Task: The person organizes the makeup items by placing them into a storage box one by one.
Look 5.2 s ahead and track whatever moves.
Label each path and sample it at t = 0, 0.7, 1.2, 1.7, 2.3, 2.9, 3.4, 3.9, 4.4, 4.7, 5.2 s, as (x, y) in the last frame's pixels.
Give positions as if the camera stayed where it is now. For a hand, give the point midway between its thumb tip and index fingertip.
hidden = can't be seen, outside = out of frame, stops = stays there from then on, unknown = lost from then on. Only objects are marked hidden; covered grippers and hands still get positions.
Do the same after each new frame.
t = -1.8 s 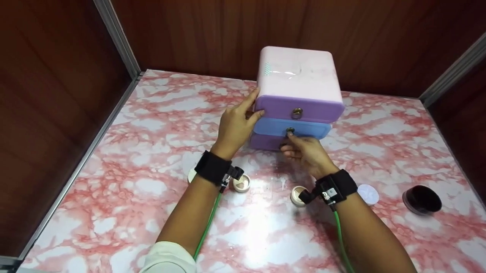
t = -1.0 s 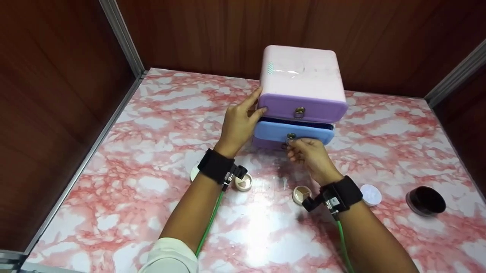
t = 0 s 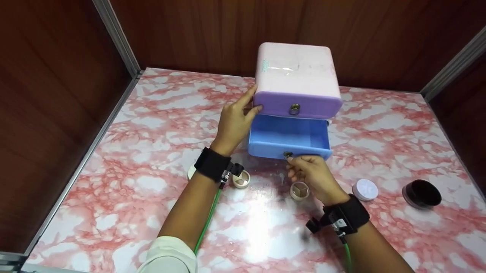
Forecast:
white round cosmetic jar: (365, 190) (365, 190) (365, 190) (365, 190) (365, 190) (365, 190) (364, 188) (360, 180) (340, 156) (317, 147) (290, 138)
left hand: (263, 93) (264, 93) (262, 95) (260, 96) (261, 100) (263, 107) (258, 106) stops
right hand: (291, 160) (289, 168) (289, 171) (295, 173) (347, 166) (359, 178) (362, 182) (361, 174) (341, 152) (319, 143) (289, 134)

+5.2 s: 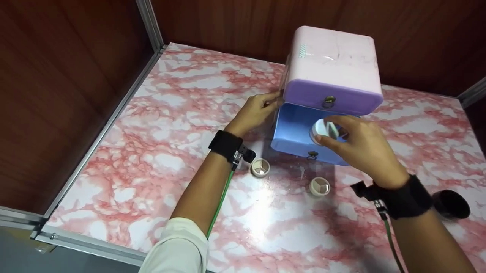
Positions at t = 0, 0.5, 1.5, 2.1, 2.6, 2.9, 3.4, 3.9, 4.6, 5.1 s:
white round cosmetic jar: (324, 132) (298, 127) (286, 132) (286, 133) (287, 134) (291, 136) stops
right hand: (321, 128) (296, 124) (285, 129) (287, 130) (289, 129) (306, 130) (337, 157) (344, 171) (321, 183) (320, 189)

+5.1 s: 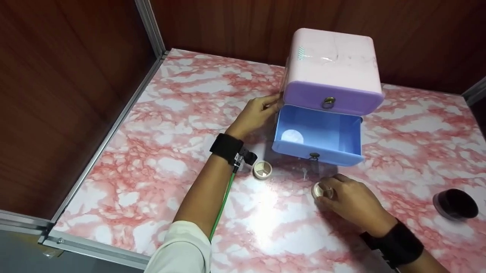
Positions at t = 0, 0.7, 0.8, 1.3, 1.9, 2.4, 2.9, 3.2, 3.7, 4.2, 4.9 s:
cream three-shade concealer pot: (322, 191) (327, 180) (330, 172) (330, 138) (318, 132) (316, 138) (316, 140) stops
right hand: (323, 190) (328, 177) (332, 170) (333, 137) (316, 131) (311, 137) (313, 141) (313, 141) (312, 139) (331, 132) (314, 164)

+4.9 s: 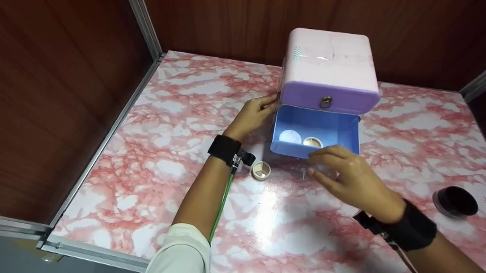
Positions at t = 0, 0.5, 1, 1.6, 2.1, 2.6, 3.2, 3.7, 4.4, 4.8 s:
cream three-shade concealer pot: (261, 171) (261, 171) (259, 170) (262, 174) (268, 195) (288, 199) (320, 164) (345, 134) (337, 137) (336, 142)
right hand: (311, 164) (278, 176) (261, 171) (264, 175) (269, 194) (290, 200) (318, 161) (341, 132) (335, 136) (334, 144)

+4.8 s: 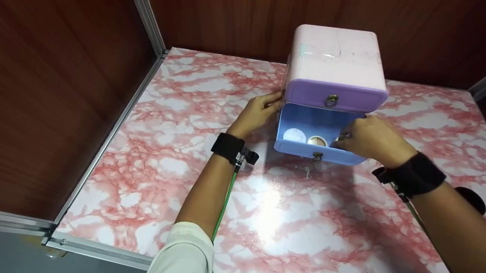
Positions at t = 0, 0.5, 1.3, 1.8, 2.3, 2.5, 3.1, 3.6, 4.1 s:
cream three-shade concealer pot: (341, 141) (341, 141) (341, 141) (342, 142) (343, 144) (345, 144) (368, 144) stops
left hand: (289, 94) (290, 94) (289, 94) (290, 94) (290, 94) (290, 94) (290, 94) (284, 96) (268, 136)
right hand: (339, 143) (345, 146) (344, 147) (341, 147) (342, 143) (346, 137) (376, 121) (390, 127) (372, 145)

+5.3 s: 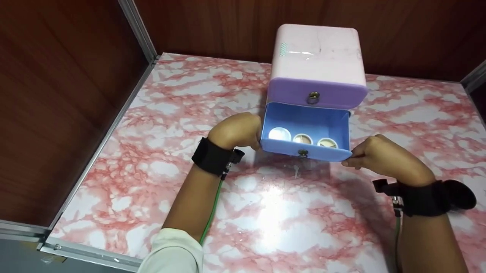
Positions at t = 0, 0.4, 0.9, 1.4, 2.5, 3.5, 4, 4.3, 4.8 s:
blue plastic drawer: (306, 133) (308, 132) (309, 129) (308, 124) (308, 118) stops
left hand: (259, 146) (263, 146) (265, 141) (264, 132) (268, 118) (269, 112) (272, 103) stops
right hand: (349, 164) (350, 160) (349, 152) (347, 143) (346, 126) (341, 131) (315, 142) (306, 140) (299, 138)

